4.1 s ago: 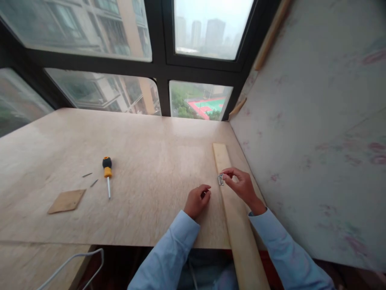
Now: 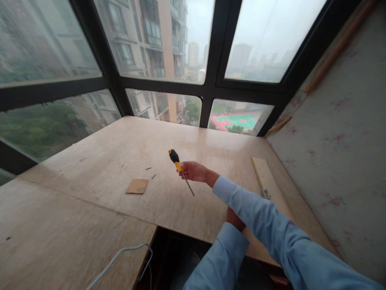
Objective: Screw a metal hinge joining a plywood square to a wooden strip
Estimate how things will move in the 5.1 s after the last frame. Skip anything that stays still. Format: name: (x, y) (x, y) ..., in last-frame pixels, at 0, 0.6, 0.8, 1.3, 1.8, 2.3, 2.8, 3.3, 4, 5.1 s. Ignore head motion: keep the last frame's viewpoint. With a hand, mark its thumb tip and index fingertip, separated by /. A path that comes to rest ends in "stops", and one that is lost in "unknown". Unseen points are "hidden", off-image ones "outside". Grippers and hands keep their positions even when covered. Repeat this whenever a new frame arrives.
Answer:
yellow and black screwdriver: (180, 168) (296, 176) (303, 180) (292, 184) (292, 185) (298, 183) (315, 178) (315, 175) (309, 176) (304, 177)
left hand: (249, 202)/(252, 200) (251, 206)/(251, 204) (259, 207)/(253, 201) (279, 205)/(267, 200) (272, 201)/(269, 199) (274, 189)/(271, 195) (271, 192)/(268, 195) stops
right hand: (178, 166)/(178, 169) (299, 171)/(290, 166) (307, 177)/(296, 172) (294, 179)/(288, 176) (293, 178)/(290, 177) (301, 177)/(297, 175) (313, 178)/(311, 167) (307, 179)/(307, 169) (299, 181)/(301, 171) (308, 181)/(298, 169)

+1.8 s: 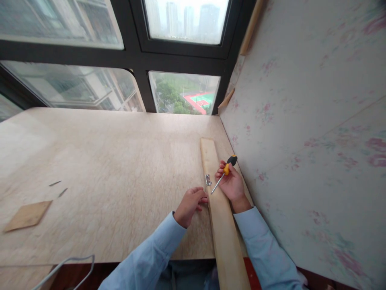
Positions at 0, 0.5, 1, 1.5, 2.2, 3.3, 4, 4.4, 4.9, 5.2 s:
yellow and black screwdriver: (226, 172) (229, 169) (238, 164) (232, 164) (228, 166) (224, 167) (225, 168) (225, 172) (225, 171) (228, 174)
left hand: (206, 193)/(205, 190) (210, 178)/(210, 184) (209, 181)/(207, 185) stops
right hand: (227, 163)/(226, 162) (232, 161)/(230, 160) (237, 164)/(237, 151) (225, 169)/(228, 156) (220, 172)/(225, 159) (228, 170)/(222, 157) (223, 175)/(221, 160) (221, 178)/(220, 165) (216, 178)/(223, 168) (226, 180)/(224, 157)

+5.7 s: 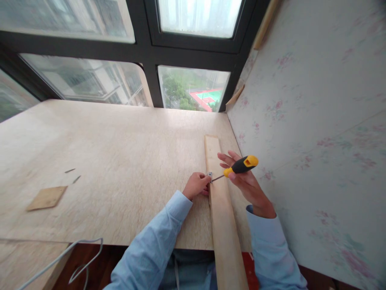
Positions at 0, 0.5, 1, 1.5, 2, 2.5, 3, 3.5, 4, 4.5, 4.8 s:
right hand: (230, 174)/(229, 153) (227, 176)/(225, 162) (223, 177)/(226, 164) (221, 178)/(228, 168) (225, 178)/(230, 166) (230, 176)/(230, 161) (228, 179)/(224, 158) (230, 178)/(228, 155) (229, 179)/(229, 157) (221, 176)/(228, 167) (233, 176)/(227, 156)

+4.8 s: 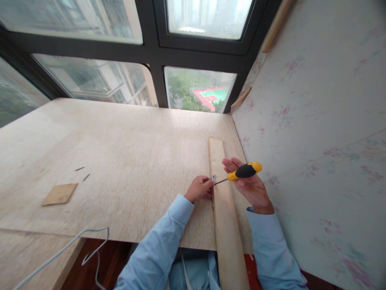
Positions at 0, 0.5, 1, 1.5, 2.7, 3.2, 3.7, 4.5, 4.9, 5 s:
right hand: (239, 180)/(233, 160) (232, 180)/(231, 161) (223, 181)/(232, 174) (233, 181)/(237, 167) (234, 181)/(238, 164) (232, 182)/(235, 163) (230, 177)/(239, 159) (232, 182)/(239, 160) (226, 179)/(239, 163) (227, 179)/(238, 162)

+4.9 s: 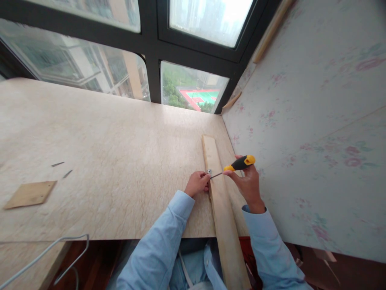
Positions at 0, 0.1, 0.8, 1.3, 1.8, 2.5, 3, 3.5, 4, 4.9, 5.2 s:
right hand: (225, 171)/(235, 157) (226, 170)/(235, 156) (230, 170)/(238, 154) (226, 169)/(232, 159) (226, 168)/(235, 161) (227, 169)/(234, 153) (224, 167)/(232, 157) (225, 169)/(233, 164) (231, 171)/(234, 153) (229, 161)/(238, 152) (229, 161)/(238, 152)

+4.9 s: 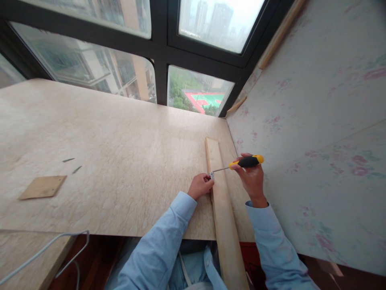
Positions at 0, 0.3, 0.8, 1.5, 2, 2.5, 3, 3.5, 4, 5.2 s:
yellow and black screwdriver: (236, 164) (236, 165) (236, 165) (230, 163) (231, 163) (231, 164) (231, 165) (255, 167) (238, 190) (235, 193)
left hand: (212, 182)/(212, 182) (213, 181)/(212, 182) (213, 181)/(213, 182) (213, 181)/(213, 182) (213, 181)/(213, 183) (213, 181)/(213, 183) (213, 181)/(214, 183) (214, 180)/(215, 183) (213, 180)/(214, 180) (198, 192)/(198, 189)
right hand: (232, 165)/(241, 156) (232, 165)/(242, 156) (232, 165)/(242, 157) (227, 163)/(236, 153) (230, 164)/(239, 151) (230, 165)/(242, 151) (227, 165)/(238, 151) (253, 156)/(262, 156) (232, 179)/(234, 178) (233, 194)/(238, 186)

